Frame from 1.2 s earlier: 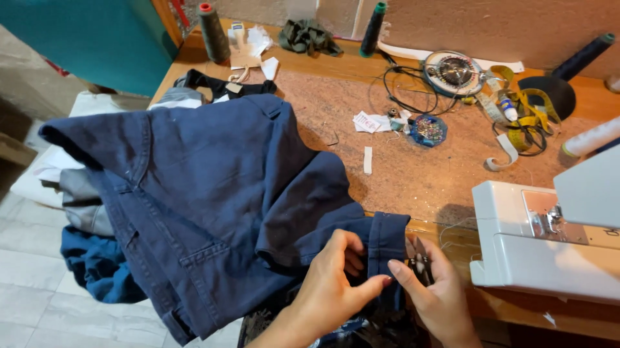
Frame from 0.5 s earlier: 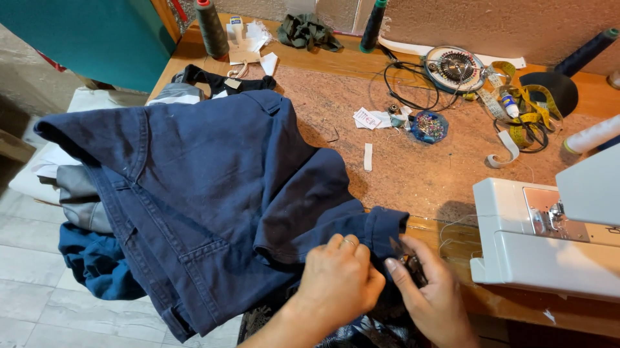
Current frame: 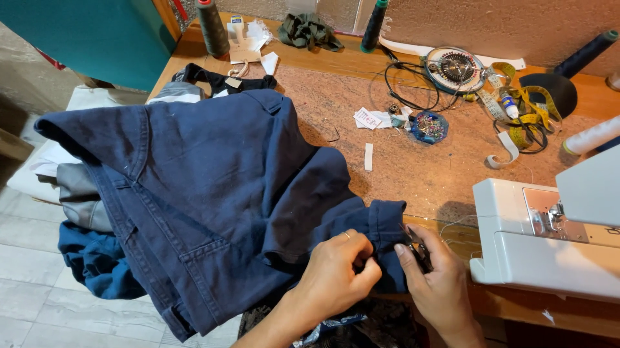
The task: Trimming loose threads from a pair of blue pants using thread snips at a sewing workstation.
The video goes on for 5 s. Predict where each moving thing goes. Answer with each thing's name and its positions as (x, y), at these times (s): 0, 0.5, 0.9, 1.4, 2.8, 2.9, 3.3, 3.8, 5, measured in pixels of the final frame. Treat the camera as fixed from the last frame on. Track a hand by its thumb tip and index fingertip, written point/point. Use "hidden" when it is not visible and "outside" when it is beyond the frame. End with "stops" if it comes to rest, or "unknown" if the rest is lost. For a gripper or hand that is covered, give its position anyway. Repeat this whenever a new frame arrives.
black thread snips: (418, 251) (386, 294) (399, 284) (398, 282) (398, 279) stops
right hand: (401, 247)/(406, 227) (392, 288)/(373, 308) (402, 271)/(387, 293) (398, 269)/(384, 290) (398, 266)/(384, 286) (398, 265)/(383, 286) (396, 265)/(385, 286) (400, 266)/(387, 283) (396, 263)/(386, 284)

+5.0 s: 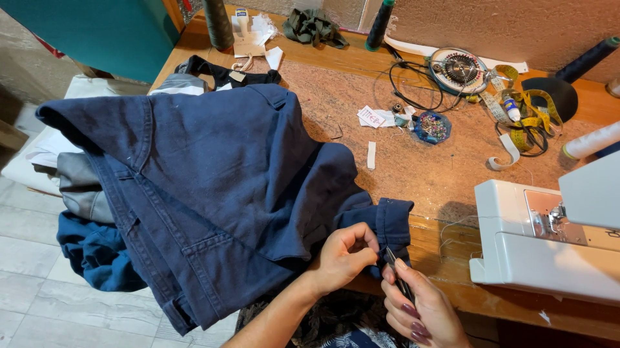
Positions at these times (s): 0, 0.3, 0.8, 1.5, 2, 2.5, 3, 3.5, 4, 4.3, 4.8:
black thread snips: (398, 274) (398, 273) (422, 245) (422, 243) (453, 263) (409, 290) stops
left hand: (376, 254)/(374, 253) (384, 253)/(373, 256) (389, 242)/(373, 253) (380, 248)/(362, 257) (388, 257)/(373, 271) (389, 260)/(377, 272) stops
right hand: (397, 261)/(387, 282) (398, 260)/(389, 284) (399, 240)/(406, 251) (399, 243)/(396, 243) (459, 245)/(435, 252) (412, 273)/(392, 297) (408, 271)/(393, 298) (402, 271)/(395, 295) (402, 268)/(394, 292) stops

